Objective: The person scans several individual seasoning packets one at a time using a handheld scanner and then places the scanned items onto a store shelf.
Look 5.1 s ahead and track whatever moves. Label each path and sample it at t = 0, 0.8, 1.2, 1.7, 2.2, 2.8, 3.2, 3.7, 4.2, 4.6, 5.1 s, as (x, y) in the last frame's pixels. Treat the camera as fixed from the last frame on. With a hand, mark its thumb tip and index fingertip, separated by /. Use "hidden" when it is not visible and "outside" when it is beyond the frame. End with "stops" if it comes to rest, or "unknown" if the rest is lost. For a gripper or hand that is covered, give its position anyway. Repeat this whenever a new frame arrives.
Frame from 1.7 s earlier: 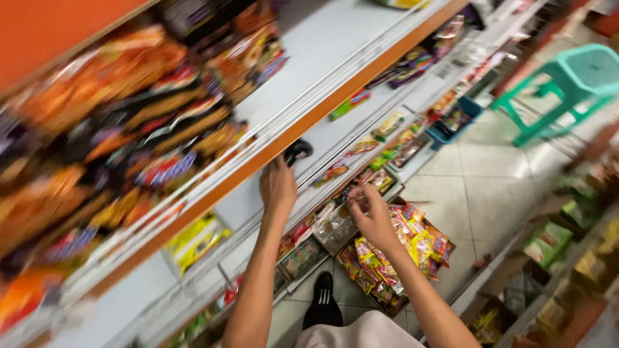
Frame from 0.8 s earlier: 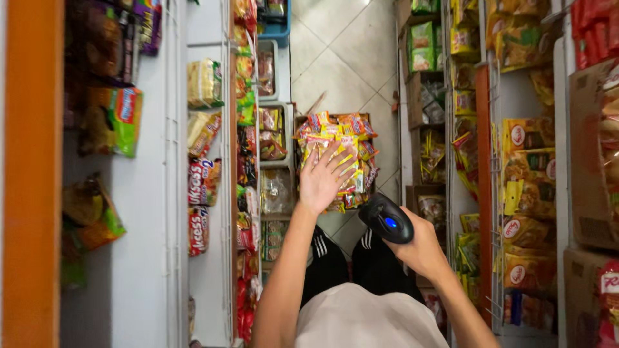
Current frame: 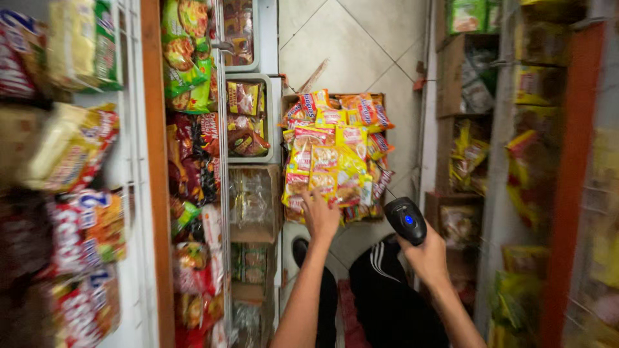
black handheld barcode scanner: (406, 221) (383, 184) (393, 192) (386, 237) (397, 234) (427, 203) (455, 212) (447, 208) (393, 202) (358, 215) (366, 216)
strip of yellow Masako seasoning packets: (325, 169) (325, 169) (338, 195) outside (349, 318) (381, 245) (387, 254) (389, 246) (352, 268) (337, 276) (336, 265)
left hand: (333, 204)/(320, 192) (340, 186)/(313, 163) (327, 175)/(317, 166) (327, 311)/(338, 277) (331, 299)/(341, 256) (360, 205)/(357, 181) (336, 219)/(333, 203) (362, 225)/(353, 213) (332, 240)/(329, 217) (325, 235)/(319, 214) (324, 219)/(322, 210)
right hand: (399, 236)/(407, 218) (371, 195)/(374, 187) (379, 198)/(382, 192) (384, 231)/(373, 234) (393, 233)/(377, 226) (407, 213)/(396, 198) (438, 216)/(424, 195) (435, 212)/(420, 192) (390, 206)/(378, 197) (348, 238)/(347, 215) (350, 229)/(352, 218)

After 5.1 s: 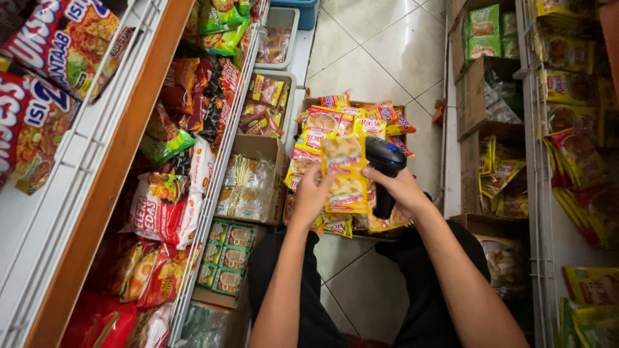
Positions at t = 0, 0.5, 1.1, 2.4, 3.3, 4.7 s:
black handheld barcode scanner: (385, 159) (396, 178) (409, 152) (388, 166) (379, 215) (392, 226)
strip of yellow Masako seasoning packets: (345, 176) (352, 156) (352, 153) (352, 187) (337, 190) (344, 219)
left hand: (333, 173)/(332, 167) (326, 138)/(308, 126) (317, 119)/(303, 117) (340, 168)/(331, 173) (327, 172)/(326, 171) (344, 218)/(325, 191)
right hand: (365, 174)/(367, 167) (369, 197)/(376, 173) (389, 182)/(390, 153) (365, 179)/(370, 176) (393, 230)/(388, 204) (418, 244)/(405, 217)

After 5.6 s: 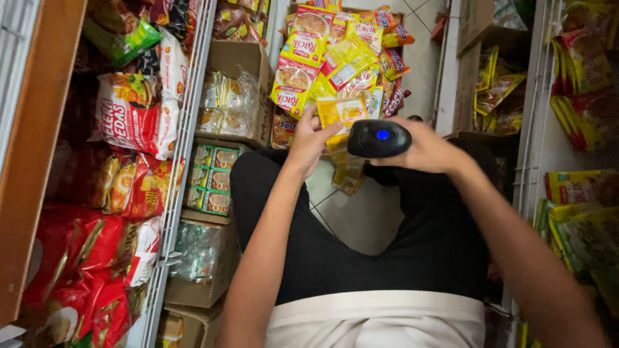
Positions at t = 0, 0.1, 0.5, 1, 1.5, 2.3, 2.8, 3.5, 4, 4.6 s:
black handheld barcode scanner: (379, 139) (377, 127) (392, 88) (395, 128) (386, 107) (387, 129) (391, 99) (383, 130) (398, 103) (389, 138)
strip of yellow Masako seasoning packets: (342, 124) (345, 120) (340, 113) (339, 108) (341, 114) (334, 105) (346, 129) (333, 110) (351, 128) (336, 114)
left hand: (340, 125)/(326, 99) (339, 128)/(337, 102) (336, 121)/(323, 95) (335, 118)/(319, 86) (346, 131)/(342, 100) (334, 119)/(322, 91) (348, 135)/(346, 109) (333, 122)/(324, 95) (347, 136)/(345, 109) (334, 119)/(326, 96)
right hand: (376, 162)/(372, 135) (368, 151)/(365, 139) (396, 116)/(396, 88) (421, 144)/(403, 116) (368, 133)/(364, 117) (410, 143)/(395, 117) (374, 125)/(371, 115) (405, 145)/(390, 119) (380, 128)/(378, 118) (412, 153)/(400, 124)

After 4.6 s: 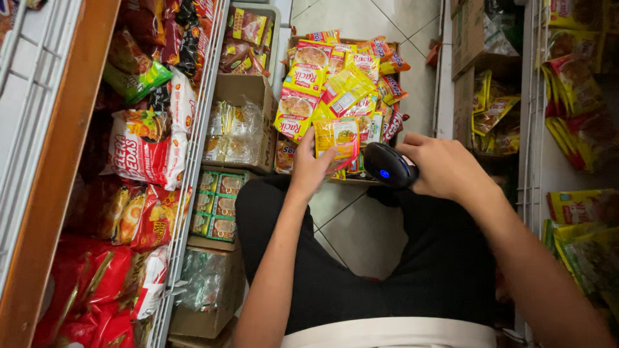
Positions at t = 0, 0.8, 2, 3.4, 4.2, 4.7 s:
black handheld barcode scanner: (390, 166) (391, 131) (383, 157) (397, 168) (395, 140) (400, 174)
strip of yellow Masako seasoning packets: (338, 143) (352, 162) (343, 151) (344, 149) (354, 166) (344, 150)
left hand: (336, 148)/(328, 126) (352, 162)/(350, 143) (342, 157)/(348, 135) (348, 160)/(338, 127) (355, 169)/(354, 146) (348, 157)/(341, 135)
right hand: (413, 180)/(399, 153) (375, 159)/(371, 144) (374, 184)/(369, 168) (422, 184)/(403, 155) (379, 166)/(372, 152) (426, 189)/(407, 160)

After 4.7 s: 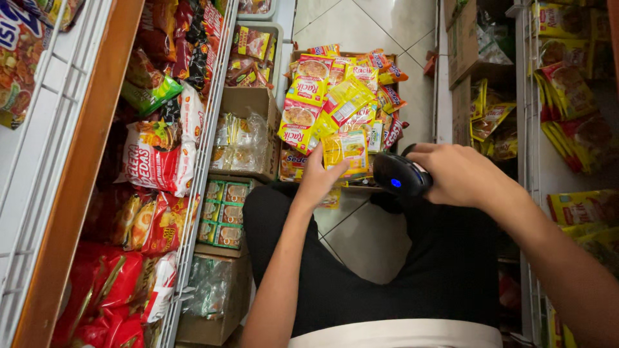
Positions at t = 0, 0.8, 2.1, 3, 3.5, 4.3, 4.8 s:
black handheld barcode scanner: (399, 176) (398, 132) (392, 174) (399, 156) (397, 183) (400, 170) (396, 185)
strip of yellow Masako seasoning packets: (345, 155) (359, 166) (340, 158) stops
left hand: (349, 161)/(342, 141) (349, 169)/(350, 147) (334, 158)/(331, 135) (342, 163)/(340, 143) (343, 160)/(338, 139) (350, 167)/(347, 147) (347, 164)/(342, 145)
right hand: (425, 189)/(406, 162) (382, 159)/(376, 147) (413, 188)/(397, 165) (404, 175)/(402, 155) (418, 196)/(400, 173) (416, 187)/(405, 164) (420, 196)/(402, 173)

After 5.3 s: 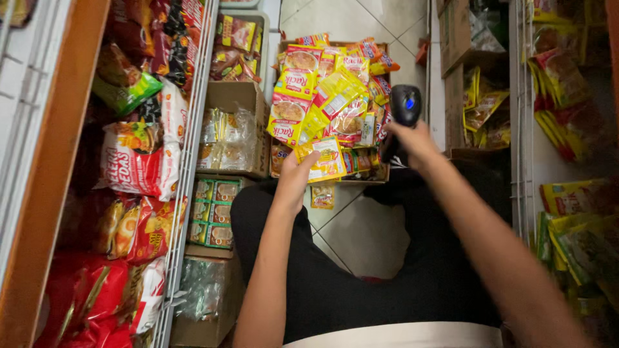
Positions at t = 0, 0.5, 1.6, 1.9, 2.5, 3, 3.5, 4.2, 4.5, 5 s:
black handheld barcode scanner: (404, 109) (380, 157) (368, 186) stops
strip of yellow Masako seasoning packets: (322, 160) (332, 160) (340, 150) (334, 98) (361, 98) (343, 63) (350, 137) (336, 109) (342, 109) (323, 105)
left hand: (317, 153)/(319, 144) (327, 152)/(331, 146) (335, 136)/(345, 128) (287, 78)/(313, 50) (319, 75)/outside outside (317, 97)/(327, 75) (314, 64)/(317, 47) (331, 82)/(333, 57) (299, 51)/(289, 24)
right hand: (386, 128)/(391, 122) (363, 169)/(379, 161) (346, 146)/(342, 118) (342, 106)/(331, 93) (355, 15)/outside outside (352, 112)/(342, 89) (342, 96)/(382, 27) (354, 98)/(354, 63) (356, 181)/(345, 164)

